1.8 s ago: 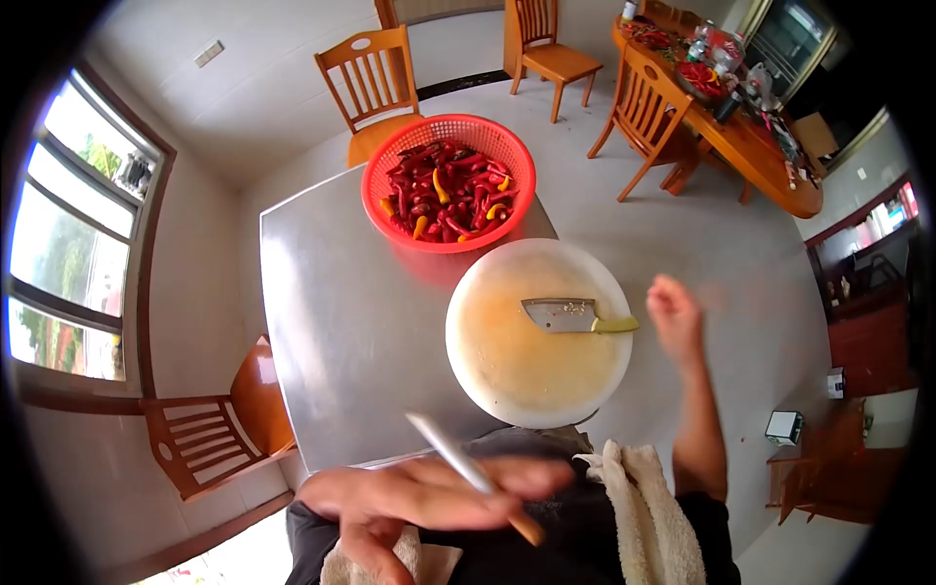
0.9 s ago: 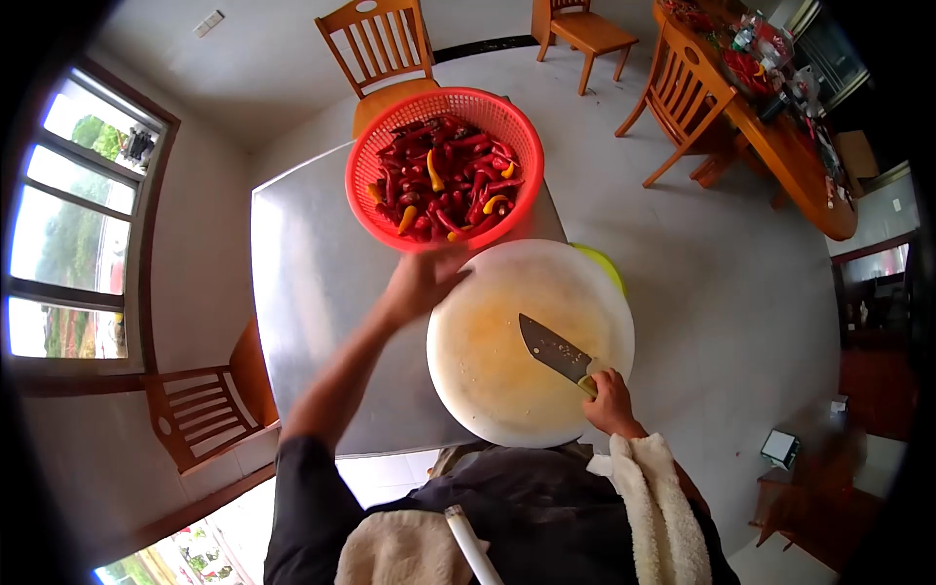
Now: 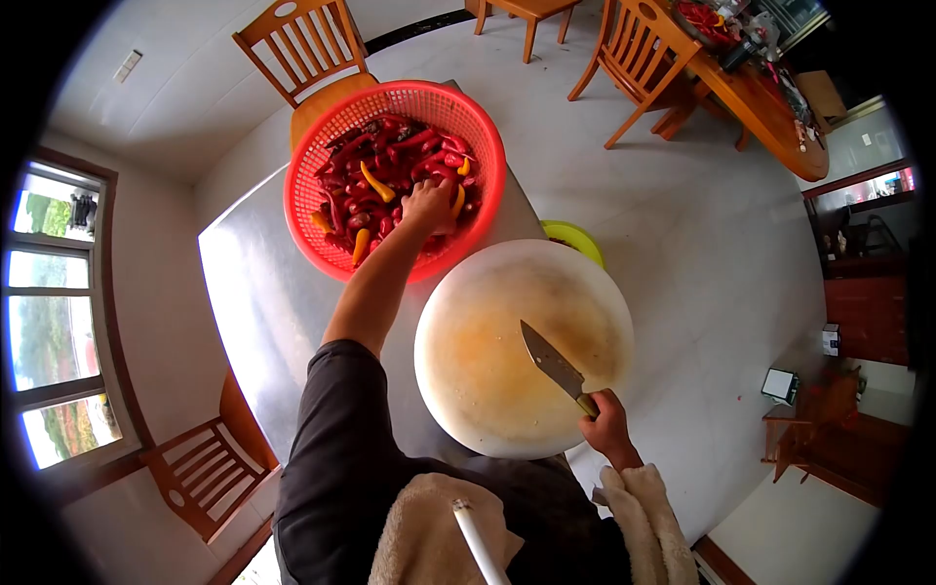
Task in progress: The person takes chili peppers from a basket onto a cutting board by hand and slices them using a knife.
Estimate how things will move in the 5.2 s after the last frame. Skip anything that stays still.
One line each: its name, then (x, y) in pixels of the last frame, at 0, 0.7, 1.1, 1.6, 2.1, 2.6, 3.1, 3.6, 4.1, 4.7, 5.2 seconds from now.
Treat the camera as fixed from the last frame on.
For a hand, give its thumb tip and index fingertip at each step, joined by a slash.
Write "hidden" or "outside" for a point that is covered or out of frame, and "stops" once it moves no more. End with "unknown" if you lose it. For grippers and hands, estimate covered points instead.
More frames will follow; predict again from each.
knife with green handle: (557, 367) (556, 359) (563, 356) (601, 347) (606, 347) (603, 345) stops
handful of chili peppers: (434, 202) (383, 180) (409, 249) (532, 336) (526, 352) (533, 353) (521, 360) (521, 360) (525, 362) (526, 358) (535, 352)
dark red tapered chili pepper: hidden hidden hidden hidden hidden hidden (463, 321) (349, 310) stops
long slender red chili pepper: hidden hidden (399, 328) (487, 319) stops
plump red chili pepper: hidden hidden hidden hidden (490, 330) (486, 341) (481, 353) (481, 353) (478, 348) (469, 339) (481, 351)
left hand: (448, 223)/(450, 184) (407, 193)/(393, 148) (433, 274)/(430, 233) (547, 351)/(522, 312) (505, 369)/(491, 334) (532, 335)/(525, 309) (460, 334)/(458, 332) (409, 340)/(401, 328) (497, 354)/(497, 349) (476, 333)/(456, 318) (534, 341)/(533, 332)
right hand: (587, 413)/(588, 402) (586, 403)/(587, 393) (589, 398)/(591, 387) (627, 394)/(619, 383) (631, 393)/(621, 383) (623, 395)/(616, 385) stops

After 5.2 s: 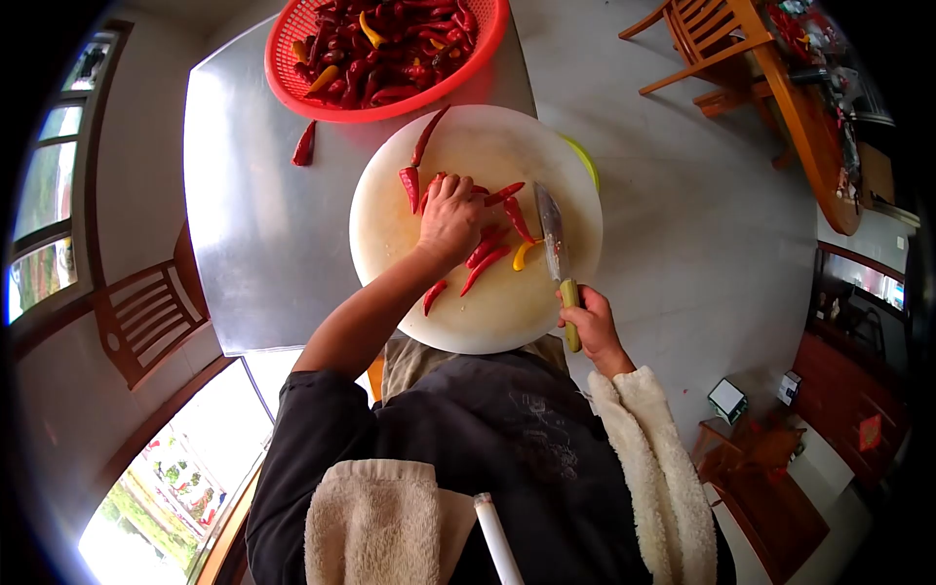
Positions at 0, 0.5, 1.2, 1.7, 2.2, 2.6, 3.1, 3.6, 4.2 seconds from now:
handful of chili peppers: (480, 228) (462, 237) (462, 237) (471, 236) (468, 234) (477, 244) stops
small thin red chili pepper: (433, 295) (433, 295) (433, 295) (433, 295) (433, 295) (433, 295) (435, 290) (425, 272) (331, 209)
long slender red chili pepper: (427, 135) (427, 135) (427, 135) (427, 135) (439, 137) (481, 200) (471, 203) stops
left hand: (482, 214)/(484, 205) (385, 219)/(395, 228) (432, 245)/(417, 233) (454, 222)/(454, 215) (429, 154)/(429, 142) (463, 220)/(464, 202) (451, 296)/(424, 260) (429, 280)/(424, 269) (320, 205)/(330, 204)

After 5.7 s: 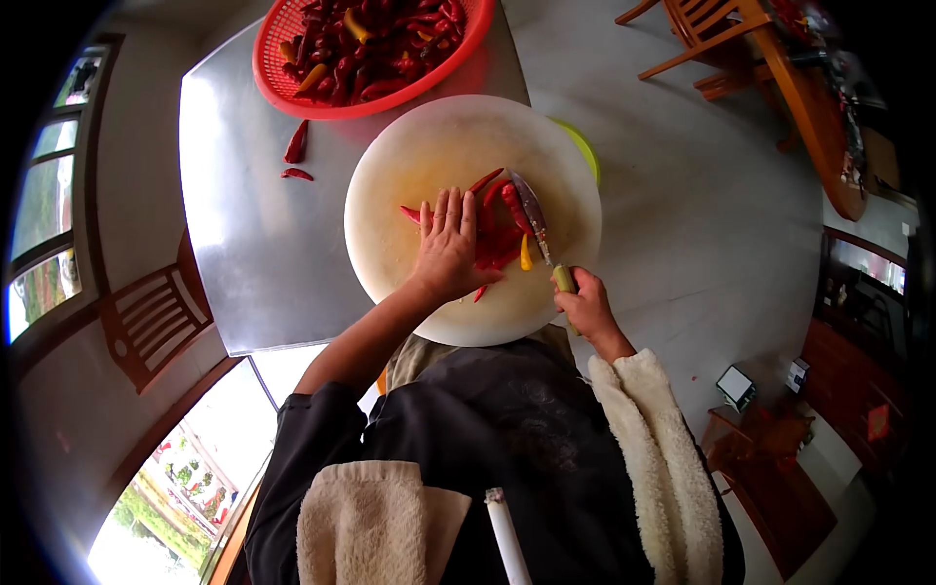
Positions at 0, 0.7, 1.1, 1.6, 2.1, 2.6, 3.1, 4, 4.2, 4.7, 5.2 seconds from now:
knife with green handle: (537, 228) (553, 247) (561, 242) (574, 240) (553, 238) (551, 224) (543, 228) (517, 201) (528, 210) (534, 234) (520, 210)
handful of chili peppers: (490, 234) (485, 234) (480, 232) (473, 232) stops
left hand: (497, 271)/(467, 192) (530, 232)/(495, 179) (509, 233)/(505, 190) (518, 264)/(520, 249) (513, 241)/(493, 184) (513, 235)/(490, 192) (510, 231)/(492, 193) (502, 235)/(502, 202) (500, 231)/(494, 198) stops
right hand: (557, 292)/(554, 282) (552, 313)/(548, 301) (562, 309)/(558, 297) (571, 308)/(569, 296) (562, 304)/(558, 293) (566, 267)/(576, 251) (554, 265)/(565, 257) (538, 250)/(550, 251) (535, 240)/(548, 243) (548, 269)/(561, 273) (529, 242)/(541, 247)

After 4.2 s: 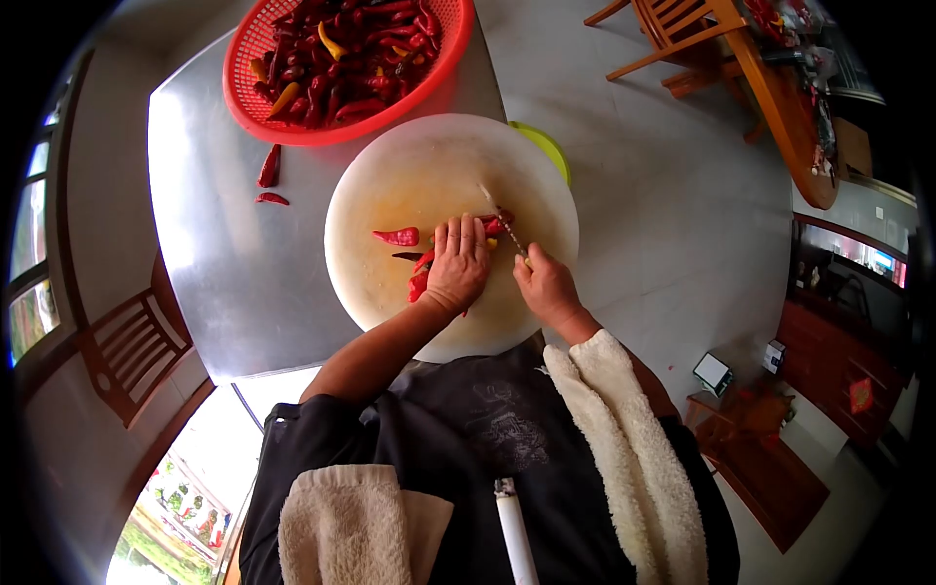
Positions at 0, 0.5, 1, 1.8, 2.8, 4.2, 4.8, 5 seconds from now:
knife with green handle: (509, 231) (517, 256) (501, 231) (500, 254) (503, 263) (494, 258) (470, 248) (478, 243)
left hand: (482, 251)/(474, 220) (483, 249)/(474, 218) (480, 248)/(473, 216) (479, 250)/(467, 217) (481, 258)/(459, 219) (483, 275)/(446, 224) (474, 271)/(452, 228) (476, 272)/(452, 228)
right hand: (517, 260)/(529, 262) (531, 290)/(544, 292) (511, 263)/(523, 266) (515, 287)/(526, 287) (522, 299)/(534, 301) (514, 304)/(526, 307) (489, 283)/(501, 286) (496, 280)/(507, 284)

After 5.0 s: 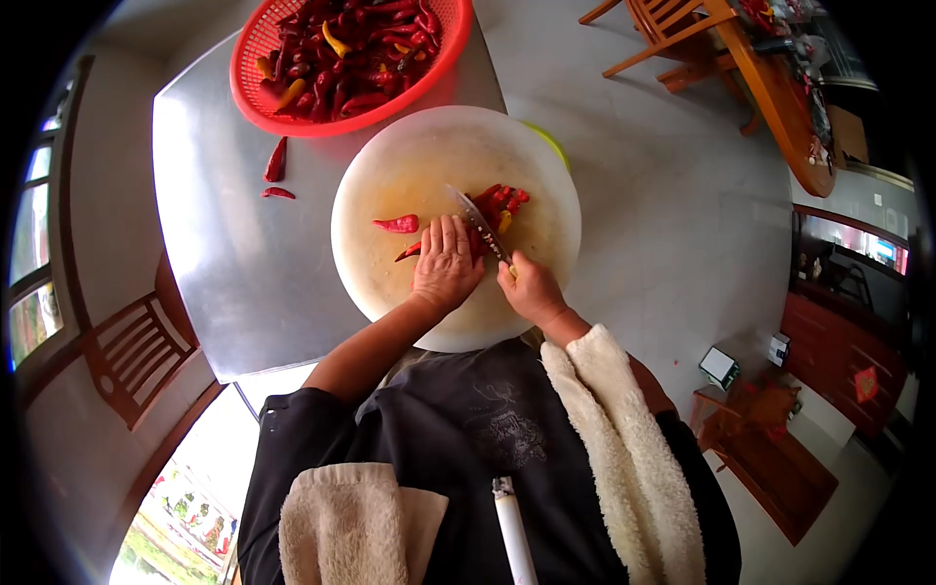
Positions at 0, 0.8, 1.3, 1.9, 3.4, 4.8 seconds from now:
knife with green handle: (483, 230) (487, 258) (483, 228) (480, 257) (487, 233) (486, 250)
left hand: (481, 259)/(456, 215) (474, 257)/(455, 223) (468, 258)/(452, 222) (460, 259)/(443, 222) (461, 256)/(446, 222) (458, 273)/(445, 237)
right hand: (501, 265)/(512, 269) (511, 296)/(522, 297) (500, 271)/(510, 276) (506, 299)/(518, 303) (500, 278)/(510, 282) (506, 293)/(516, 297)

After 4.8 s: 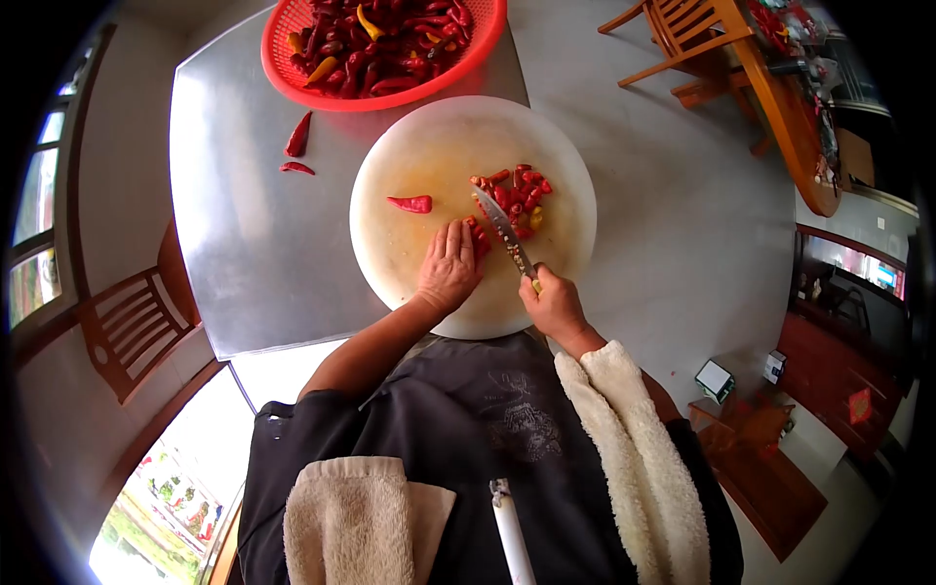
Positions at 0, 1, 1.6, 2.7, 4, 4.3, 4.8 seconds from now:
knife with green handle: (506, 235) (508, 224) (496, 255) (498, 255) (486, 256) (473, 242) (494, 235)
left hand: (475, 259)/(466, 221) (487, 256)/(469, 213) (481, 261)/(460, 218) (485, 264)/(453, 215) (473, 265)/(448, 221) (474, 263)/(449, 222) (423, 234)/(409, 193)
right hand: (523, 279)/(533, 284) (522, 273)/(532, 279) (518, 297)/(528, 299) (517, 294)/(527, 298) (508, 298)/(517, 301) (495, 283)/(504, 285) (509, 281)/(516, 280)

